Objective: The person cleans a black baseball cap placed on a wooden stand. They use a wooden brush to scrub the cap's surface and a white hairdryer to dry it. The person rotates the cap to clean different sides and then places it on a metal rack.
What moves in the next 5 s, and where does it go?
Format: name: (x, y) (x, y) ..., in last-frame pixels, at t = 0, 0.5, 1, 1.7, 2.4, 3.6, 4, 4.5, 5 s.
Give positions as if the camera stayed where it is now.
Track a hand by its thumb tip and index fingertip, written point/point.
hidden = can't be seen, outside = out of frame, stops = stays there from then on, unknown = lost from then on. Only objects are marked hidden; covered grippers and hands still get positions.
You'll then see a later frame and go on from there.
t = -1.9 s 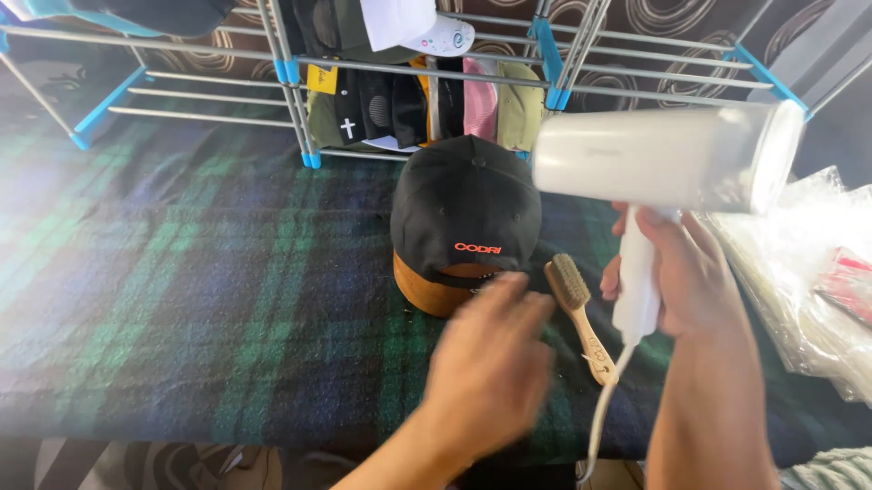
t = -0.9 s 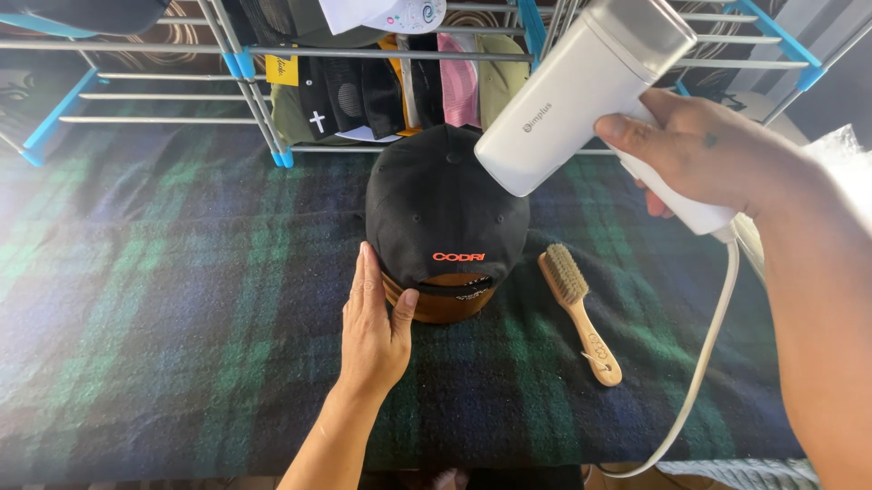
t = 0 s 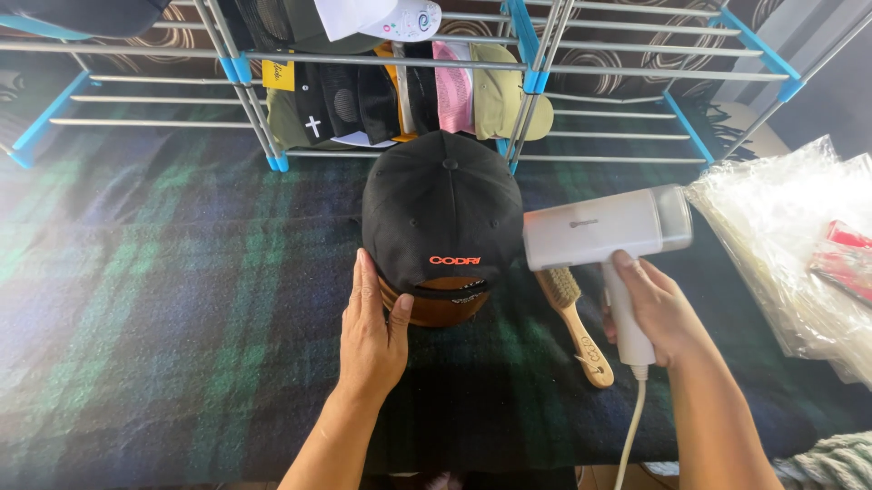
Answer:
white handheld dryer / steamer: (609, 234) (569, 128) (624, 226) (620, 294) (566, 164) (582, 326) (577, 327) (567, 314) (593, 315)
right hand: (624, 251)/(605, 268) (575, 178)/(581, 134) (618, 257)/(610, 269) (612, 324)/(602, 320) (560, 225)/(579, 191) (550, 364)/(551, 350) (543, 357)/(544, 346) (556, 331)/(537, 343) (560, 351)/(564, 332)

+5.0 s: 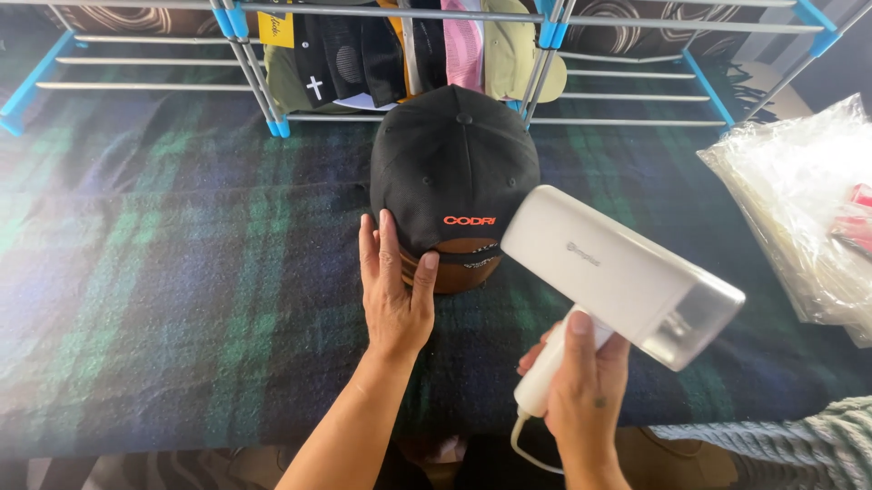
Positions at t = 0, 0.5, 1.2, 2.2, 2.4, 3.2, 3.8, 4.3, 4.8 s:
white handheld dryer / steamer: (616, 280) (589, 281) (583, 67) (606, 262) (637, 254) (617, 54) (628, 193) (646, 132) (603, 150)
right hand: (582, 317)/(583, 298) (575, 303)/(560, 313) (588, 121)/(595, 89) (600, 289)/(584, 289) (633, 282)/(623, 291) (633, 76)/(641, 102) (633, 217)/(609, 234) (656, 165)/(640, 189) (622, 161)/(594, 196)

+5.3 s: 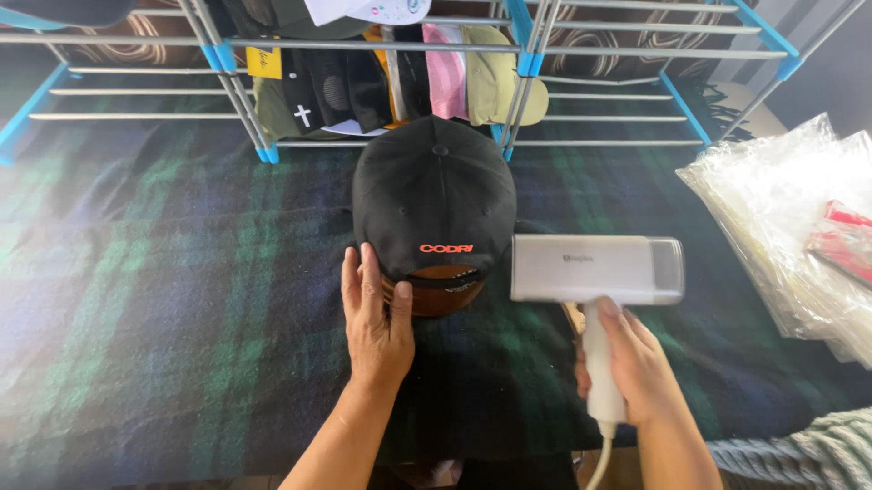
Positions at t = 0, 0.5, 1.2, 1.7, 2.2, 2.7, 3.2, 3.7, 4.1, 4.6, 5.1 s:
white handheld dryer / steamer: (597, 275) (533, 115) (543, 310) (562, 328) (605, 300) (560, 322) (570, 310) (595, 306) (578, 297) (587, 289) (579, 249)
right hand: (602, 297)/(583, 312) (537, 173)/(547, 132) (507, 337)/(536, 288) (528, 354)/(557, 308) (583, 338)/(579, 319) (533, 353)/(537, 344) (541, 343)/(548, 323) (579, 328)/(558, 330) (559, 326)/(552, 317) (575, 327)/(565, 313) (587, 266)/(557, 293)

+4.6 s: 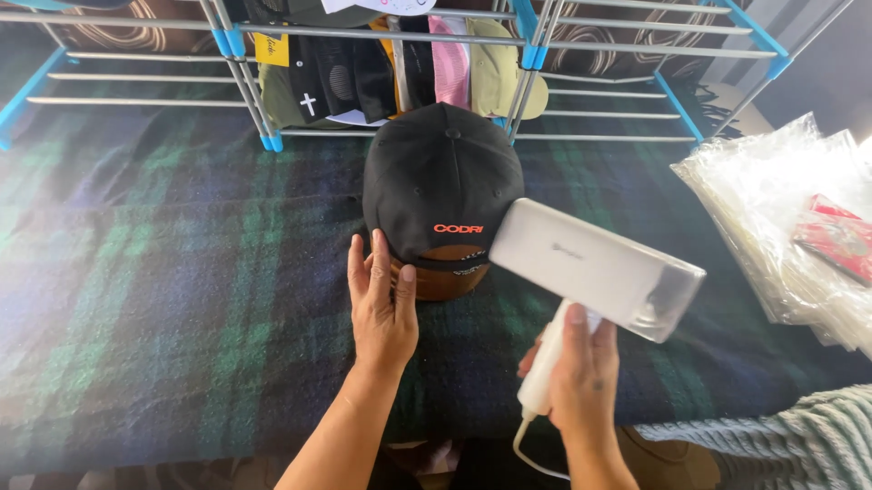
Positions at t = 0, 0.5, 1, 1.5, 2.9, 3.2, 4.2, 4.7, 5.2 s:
white handheld dryer / steamer: (593, 272) (584, 237) (621, 200) (598, 200) (534, 125) (521, 252) (314, 173) (312, 359) (425, 57)
left hand: (408, 275)/(380, 237) (411, 271)/(380, 234) (409, 272)/(379, 234) (410, 272)/(379, 235) (404, 275)/(382, 238) (368, 270)/(356, 239) (268, 285)/(271, 263) (205, 321)/(227, 290) (234, 297)/(254, 262)
right hand: (582, 308)/(570, 297) (590, 253)/(560, 280) (615, 225)/(593, 243) (605, 214)/(588, 240) (535, 209)/(562, 169) (555, 320)/(590, 313) (399, 234)/(439, 159) (418, 337)/(382, 301) (455, 121)/(480, 60)

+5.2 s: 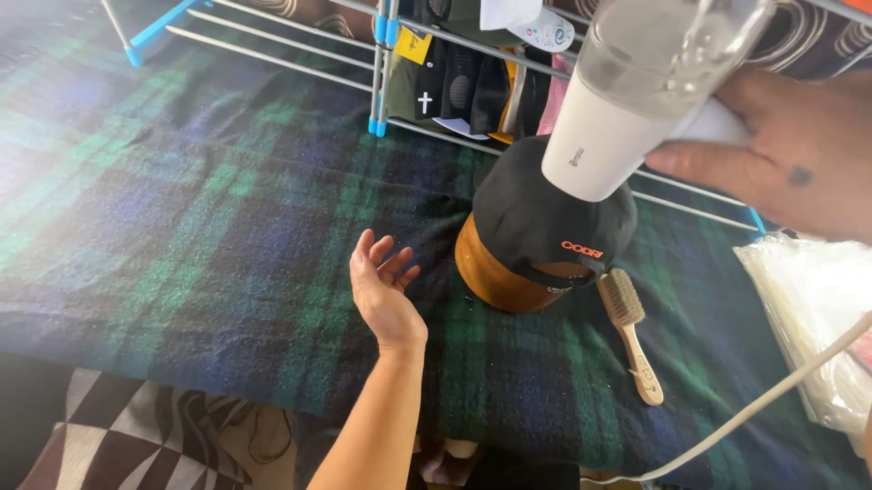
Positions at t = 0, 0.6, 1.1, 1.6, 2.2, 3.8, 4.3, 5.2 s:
white handheld dryer / steamer: (640, 95) (432, 114) (490, 178) (687, 179) (799, 297) (743, 303) stops
black baseball cap with orange lettering: (552, 215) (552, 215) (552, 215) (552, 215) (552, 215) (583, 194) (633, 108) (626, 148)
left hand: (356, 259)/(370, 232) (322, 273)/(320, 247) (327, 272)/(324, 247) (349, 264)/(339, 239) (468, 179)/(469, 190) (506, 144)/(499, 130) (502, 92)/(491, 70) (651, 191)/(614, 188)
right hand: (653, 157)/(669, 110) (489, 158)/(526, 113) (539, 249)/(564, 209) (693, 249)/(695, 233) (817, 319)/(762, 323) (627, 300)/(611, 282) (709, 236)/(701, 213) (646, 191)/(642, 176)

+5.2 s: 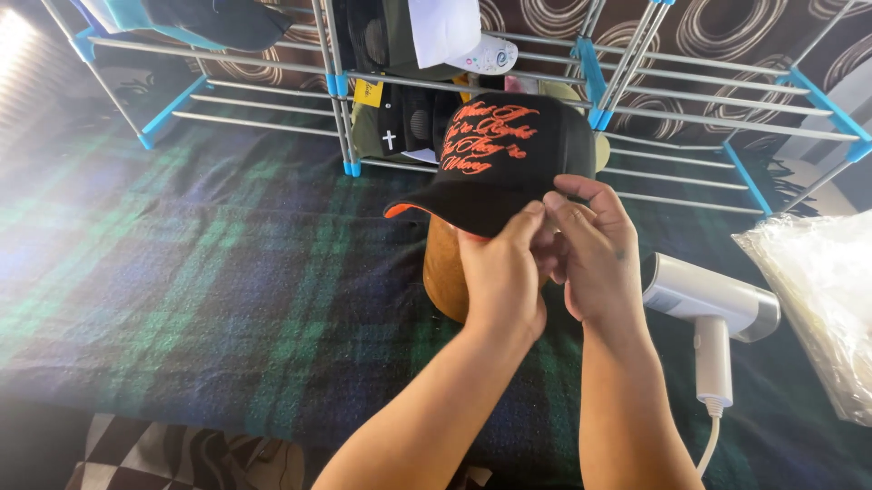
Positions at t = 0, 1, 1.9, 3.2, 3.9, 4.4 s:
white handheld dryer / steamer: (710, 302) (710, 302) (710, 302) (710, 302) (745, 273) (532, 116)
black baseball cap with orange lettering: (501, 163) (506, 204) (502, 248) (502, 248) (500, 256) (497, 256)
left hand: (546, 198)/(516, 201) (438, 261)/(426, 251) (436, 152)/(443, 141) (405, 220)/(414, 230) (432, 280)/(440, 294) (428, 282)/(439, 292)
right hand: (554, 198)/(558, 184) (577, 262)/(578, 239) (613, 184)/(600, 172) (740, 309)/(742, 349) (726, 318)/(729, 318) (584, 171)/(587, 144)

